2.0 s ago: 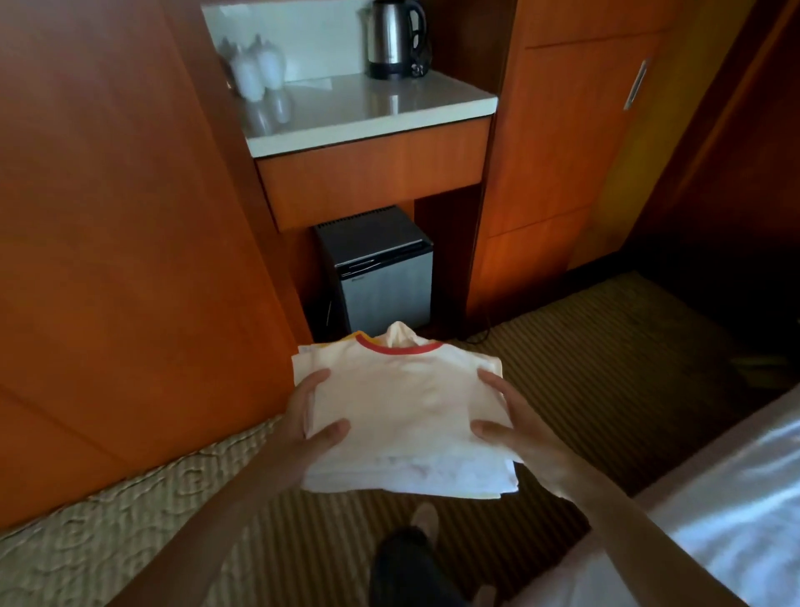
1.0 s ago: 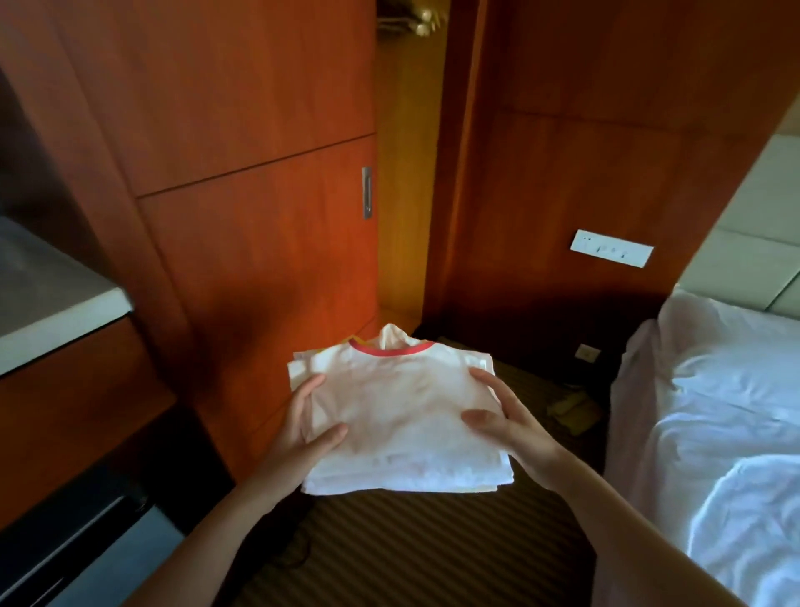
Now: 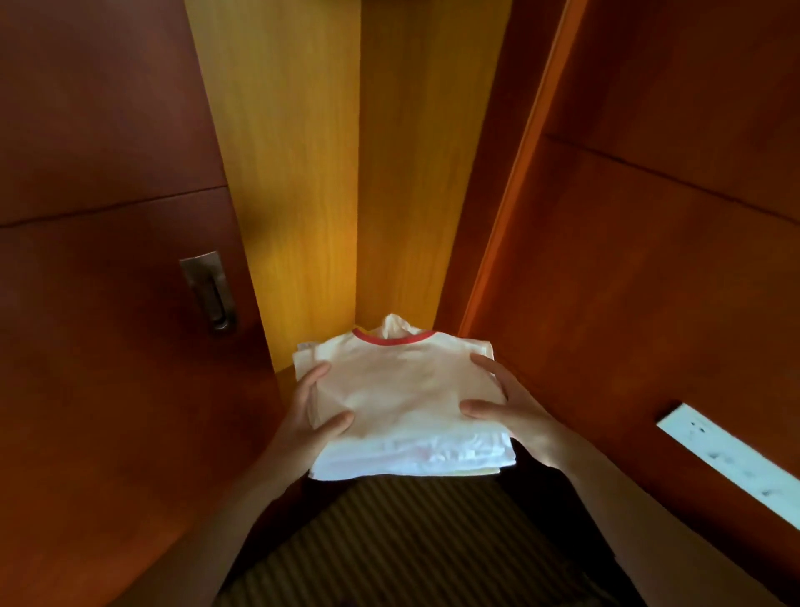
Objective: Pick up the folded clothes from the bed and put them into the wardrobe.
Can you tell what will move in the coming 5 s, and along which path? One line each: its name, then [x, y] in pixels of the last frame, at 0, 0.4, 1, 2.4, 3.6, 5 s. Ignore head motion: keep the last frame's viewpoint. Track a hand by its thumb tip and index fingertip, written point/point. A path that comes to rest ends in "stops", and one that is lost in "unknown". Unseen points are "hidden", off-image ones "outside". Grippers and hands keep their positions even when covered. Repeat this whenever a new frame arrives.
stack of folded white shirts with red collar: [400, 400] [379, 297] [344, 320] [339, 353] [338, 350] [394, 273]
left hand: [353, 417]/[336, 365] [352, 315]/[331, 290] [326, 334]/[311, 319] [326, 363]/[312, 353] [335, 373]/[327, 351] [348, 282]/[313, 267]
right hand: [460, 412]/[468, 357] [413, 297]/[414, 268] [361, 317]/[357, 301] [351, 349]/[350, 336] [354, 363]/[343, 343] [352, 266]/[329, 248]

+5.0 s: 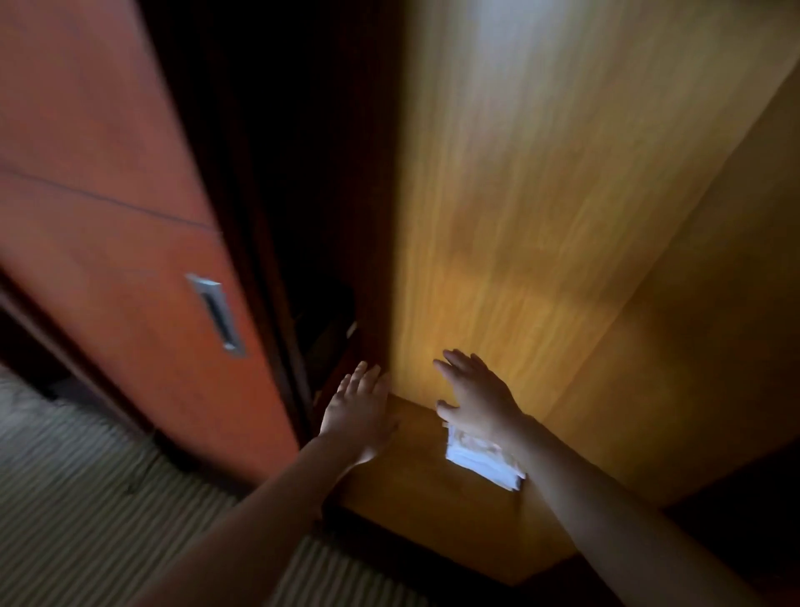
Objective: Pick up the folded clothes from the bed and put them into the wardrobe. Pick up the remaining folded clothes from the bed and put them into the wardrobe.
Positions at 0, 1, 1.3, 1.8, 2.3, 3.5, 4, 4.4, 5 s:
left hand: [403, 408]/[388, 359] outside unknown
right hand: [434, 394]/[435, 352] outside outside outside unknown

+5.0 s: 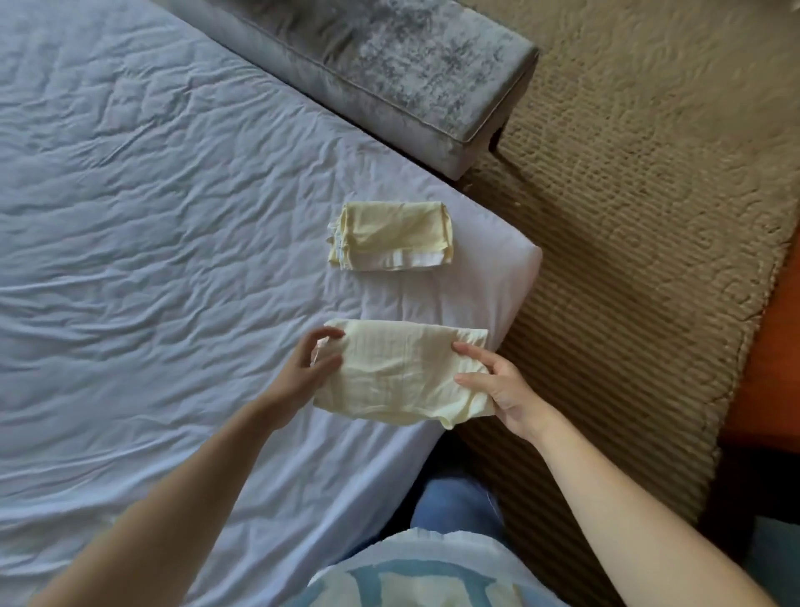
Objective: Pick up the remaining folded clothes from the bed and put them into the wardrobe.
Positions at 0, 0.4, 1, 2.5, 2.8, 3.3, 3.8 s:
stack of folded cream clothes: [400, 372] [480, 468] outside hidden hidden outside outside
left hand: [346, 357]/[344, 339] [413, 474]/[425, 395] outside unknown
right hand: [453, 380]/[450, 348] [545, 514]/[560, 460] outside unknown

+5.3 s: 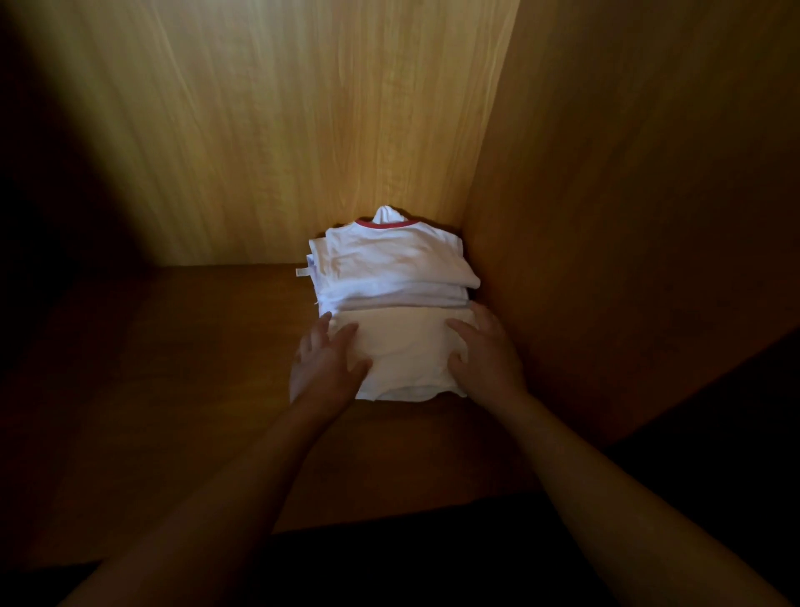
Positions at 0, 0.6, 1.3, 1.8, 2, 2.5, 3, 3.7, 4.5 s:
left hand: [370, 358]/[354, 318] [363, 344]/[336, 262] unknown
right hand: [453, 351]/[449, 316] [426, 332]/[429, 258] unknown

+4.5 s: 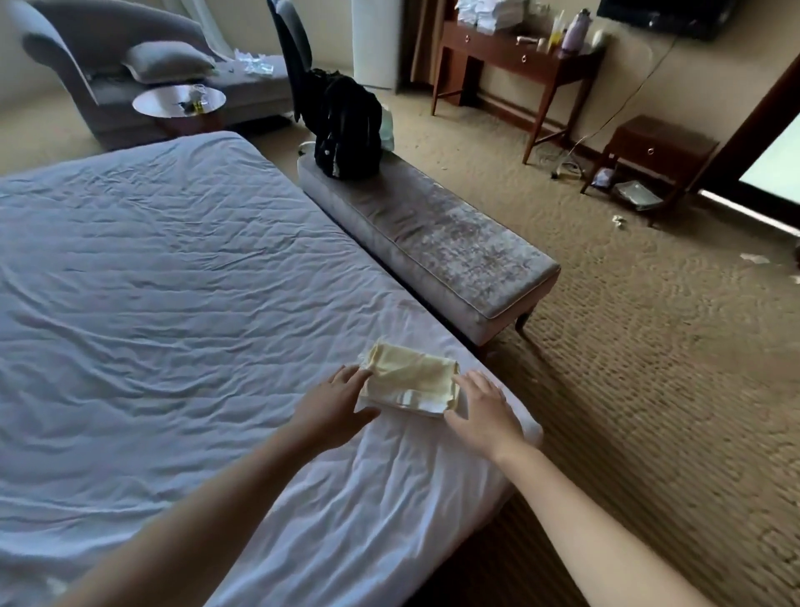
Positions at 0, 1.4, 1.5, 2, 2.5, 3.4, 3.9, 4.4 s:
stack of folded yellow clothes with white band: [410, 378] [412, 365] [412, 364] [418, 371] [449, 446] hidden hidden hidden
left hand: [380, 403]/[373, 361] [392, 359]/[386, 340] [393, 358]/[386, 340] [392, 360]/[387, 348] [404, 430]/[414, 399] unknown
right hand: [449, 406]/[455, 369] [436, 372]/[440, 356] [437, 368]/[441, 355] [448, 378]/[448, 357] [496, 473]/[511, 431] unknown

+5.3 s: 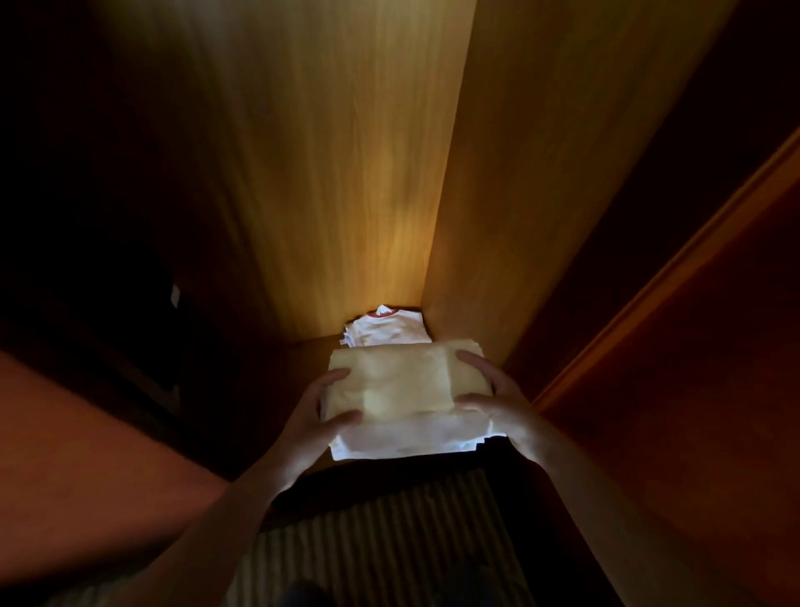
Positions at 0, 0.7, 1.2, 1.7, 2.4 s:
stack of folded yellow clothes with white band: [406, 398] [400, 414] [409, 426] [418, 419] [417, 420]
left hand: [360, 417]/[350, 374] [377, 423]/[371, 404] [388, 437]/[383, 419] [395, 433]/[392, 412] [401, 427]/[394, 405]
right hand: [457, 404]/[455, 358] [422, 412]/[422, 390] [432, 422]/[427, 403] [442, 417]/[436, 397] [436, 413]/[430, 395]

